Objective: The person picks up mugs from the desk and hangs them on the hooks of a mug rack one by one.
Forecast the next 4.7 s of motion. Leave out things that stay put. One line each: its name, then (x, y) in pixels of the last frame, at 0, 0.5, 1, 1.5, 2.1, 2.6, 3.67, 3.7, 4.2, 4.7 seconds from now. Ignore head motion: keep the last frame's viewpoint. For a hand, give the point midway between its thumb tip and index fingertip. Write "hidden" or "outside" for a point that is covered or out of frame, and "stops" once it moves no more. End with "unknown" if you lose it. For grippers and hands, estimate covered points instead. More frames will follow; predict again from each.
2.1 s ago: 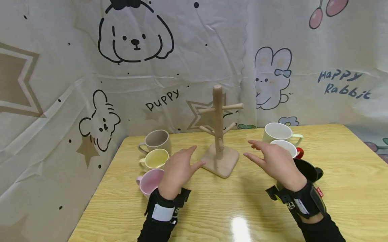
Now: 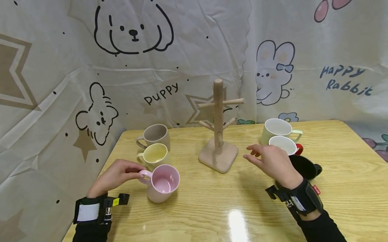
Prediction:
pink mug: (163, 184) (180, 176) (203, 178) (223, 174) (234, 176) (229, 172) (229, 169) (229, 169) (230, 171) (233, 162)
left hand: (144, 172) (159, 165) (178, 166) (197, 162) (206, 163) (203, 163) (204, 163) (204, 163) (203, 165) (198, 157)
right hand: (240, 153) (240, 153) (240, 153) (241, 152) (242, 152) (242, 152) (222, 160) (221, 160) (221, 163) (225, 156)

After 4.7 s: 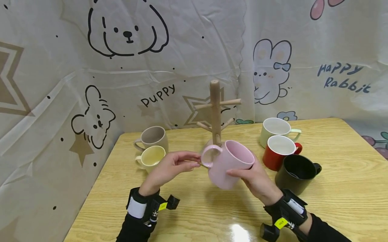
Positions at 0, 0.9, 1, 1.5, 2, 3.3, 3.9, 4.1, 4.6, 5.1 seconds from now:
pink mug: (230, 165) (229, 160) (229, 160) (225, 157) (222, 155) stops
left hand: (195, 159) (184, 159) (184, 158) (181, 159) (180, 158) (179, 159) (177, 159) (178, 160) (180, 163) (181, 167)
right hand: (224, 157) (225, 153) (224, 152) (223, 151) (222, 152) (247, 139) (257, 130) (256, 130) (248, 136) (247, 133)

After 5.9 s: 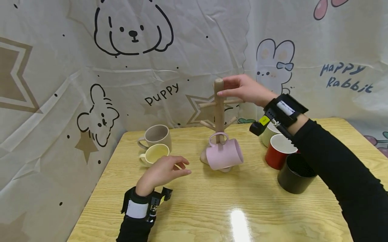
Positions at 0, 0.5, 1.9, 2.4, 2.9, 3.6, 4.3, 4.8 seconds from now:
pink mug: (224, 155) (224, 155) (203, 141) (203, 140) stops
right hand: (213, 91) (210, 91) (215, 88) (214, 88) (214, 87) (213, 86) (252, 82) (249, 142)

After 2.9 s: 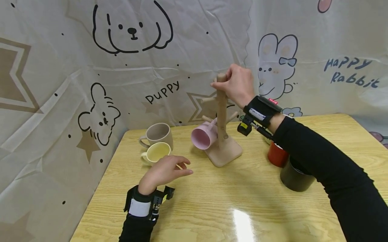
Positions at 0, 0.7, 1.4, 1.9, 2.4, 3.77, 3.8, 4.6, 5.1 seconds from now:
pale yellow mug: (158, 153) (158, 153) (158, 153) (158, 153) (158, 153) (158, 153) (158, 153) (163, 161) (168, 164)
left hand: (188, 166) (189, 167) (189, 167) (189, 168) (189, 169) (145, 149) (144, 149) (145, 154) (148, 154)
right hand: (215, 85) (214, 84) (254, 79) (251, 140) (248, 155) (246, 159) stops

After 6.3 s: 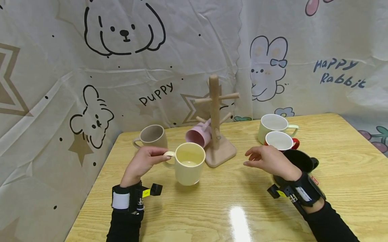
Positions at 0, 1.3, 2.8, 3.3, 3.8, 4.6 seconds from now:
pale yellow mug: (189, 164) (215, 173) (221, 172) (226, 165) (234, 153) (230, 151)
left hand: (168, 154) (194, 163) (197, 161) (176, 147) (171, 145) (173, 146)
right hand: (239, 159) (235, 159) (214, 165) (220, 160) (228, 146) (225, 144)

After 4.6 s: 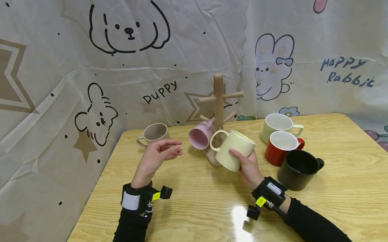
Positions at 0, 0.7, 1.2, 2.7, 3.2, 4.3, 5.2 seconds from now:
pale yellow mug: (235, 151) (233, 147) (229, 147) (226, 147) stops
left hand: (176, 144) (178, 145) (179, 146) (179, 146) (180, 146) (177, 146) (180, 158)
right hand: (228, 143) (228, 139) (224, 142) (222, 145) (237, 141) (245, 128) (222, 83)

